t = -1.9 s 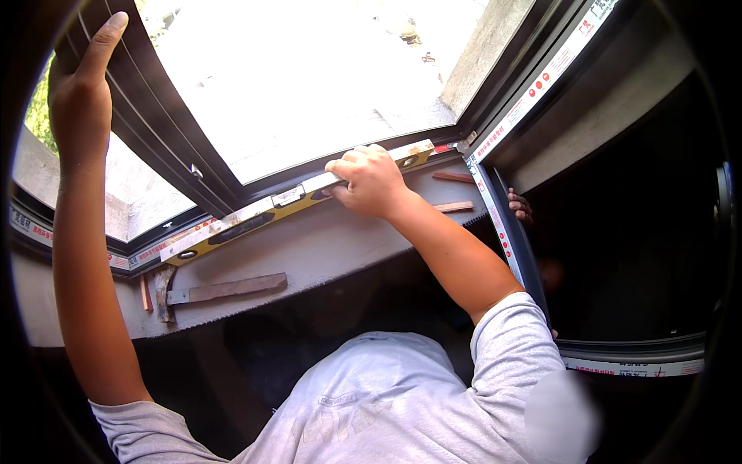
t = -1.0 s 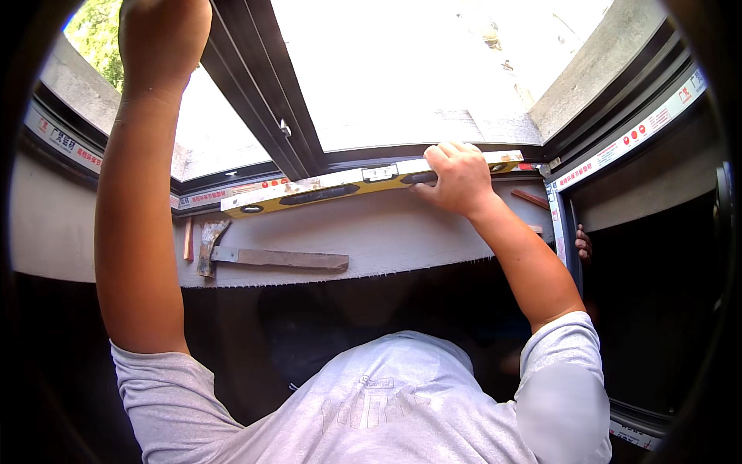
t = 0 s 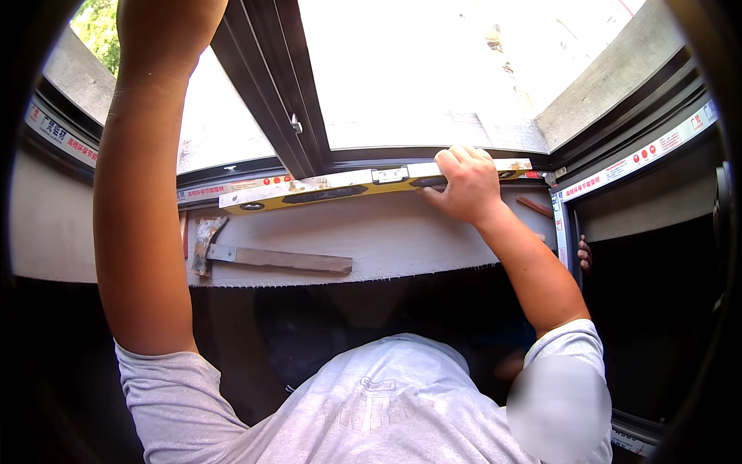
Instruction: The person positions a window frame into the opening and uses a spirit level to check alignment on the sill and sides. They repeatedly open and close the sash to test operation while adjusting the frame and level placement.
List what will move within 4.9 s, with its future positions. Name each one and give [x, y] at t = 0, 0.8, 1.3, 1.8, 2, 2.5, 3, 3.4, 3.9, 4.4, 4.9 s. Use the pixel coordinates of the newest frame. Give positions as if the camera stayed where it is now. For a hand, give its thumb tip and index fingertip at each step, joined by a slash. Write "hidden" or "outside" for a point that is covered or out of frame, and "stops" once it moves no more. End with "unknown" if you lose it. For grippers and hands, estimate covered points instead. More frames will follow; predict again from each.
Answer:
yellow spirit level: [380, 183] [380, 182] [383, 201] [391, 225] [384, 229] stops
right hand: [425, 185]/[444, 170] [427, 187]/[442, 167] [427, 203]/[447, 190] [438, 233]/[442, 222] [424, 159]/[437, 135] unknown

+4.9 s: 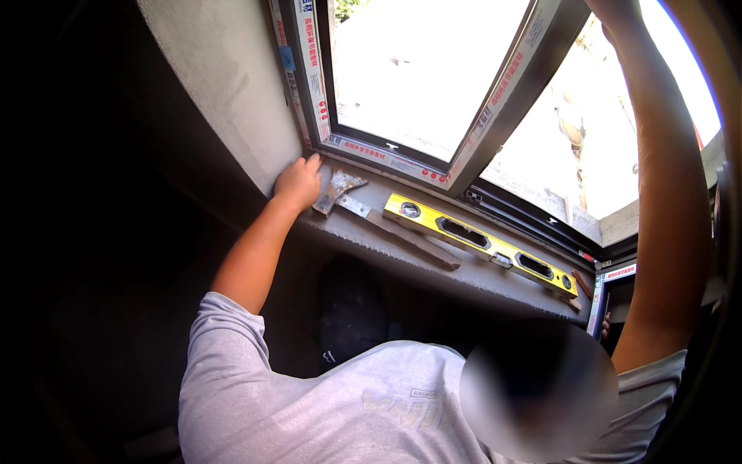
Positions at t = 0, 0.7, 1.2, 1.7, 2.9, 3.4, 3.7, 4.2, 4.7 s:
left hand: [315, 177]/[312, 162] [540, 102]/[502, 51] [552, 102]/[526, 72] [537, 99]/[505, 66] [518, 131]/[495, 107] [521, 133]/[498, 105] [521, 133]/[497, 104] [517, 124]/[504, 111] [517, 135]/[493, 106]
right hand: outside outside [571, 212]/[575, 202] [566, 202]/[571, 187] [373, 97]/[380, 91] [352, 125]/[362, 119] [341, 121]/[353, 120] [376, 131]/[381, 128] [564, 132]/[564, 115]

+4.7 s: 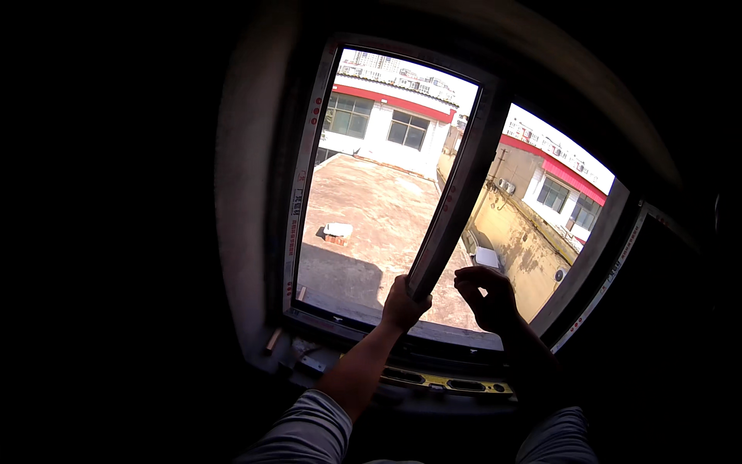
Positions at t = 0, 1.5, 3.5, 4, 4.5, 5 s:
left hand: [426, 296]/[406, 278] [409, 288]/[398, 277] [262, 352]/[258, 349] [265, 350]/[261, 343] [274, 342]/[267, 336] [297, 296]/[295, 287]
right hand: [454, 287]/[454, 277] [483, 387]/[487, 381] [445, 163]/[443, 159] [437, 169]/[434, 166] [440, 171]/[438, 168] [445, 161]/[447, 156]

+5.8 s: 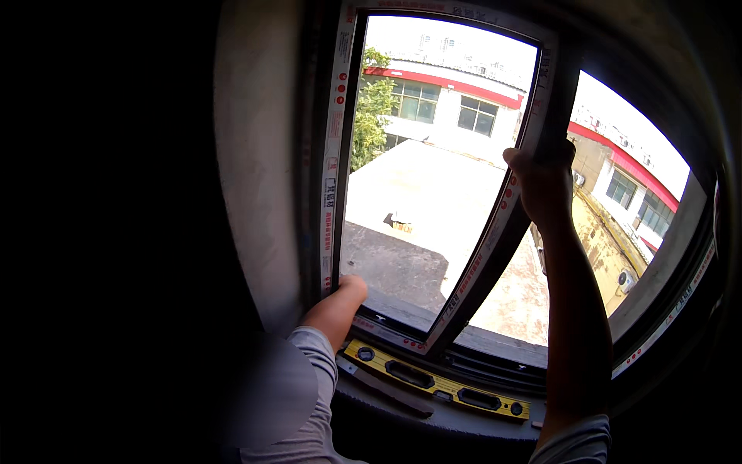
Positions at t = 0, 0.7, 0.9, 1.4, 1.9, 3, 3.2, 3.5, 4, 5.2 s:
left hand: [353, 299]/[352, 289] [352, 298]/[349, 294] [354, 297]/[351, 293] [422, 284]/[410, 285] [402, 319]/[377, 314] [366, 293]/[358, 282] [355, 300]/[354, 291] [352, 300]/[351, 292] [351, 300]/[350, 294] [379, 273]/[368, 271]

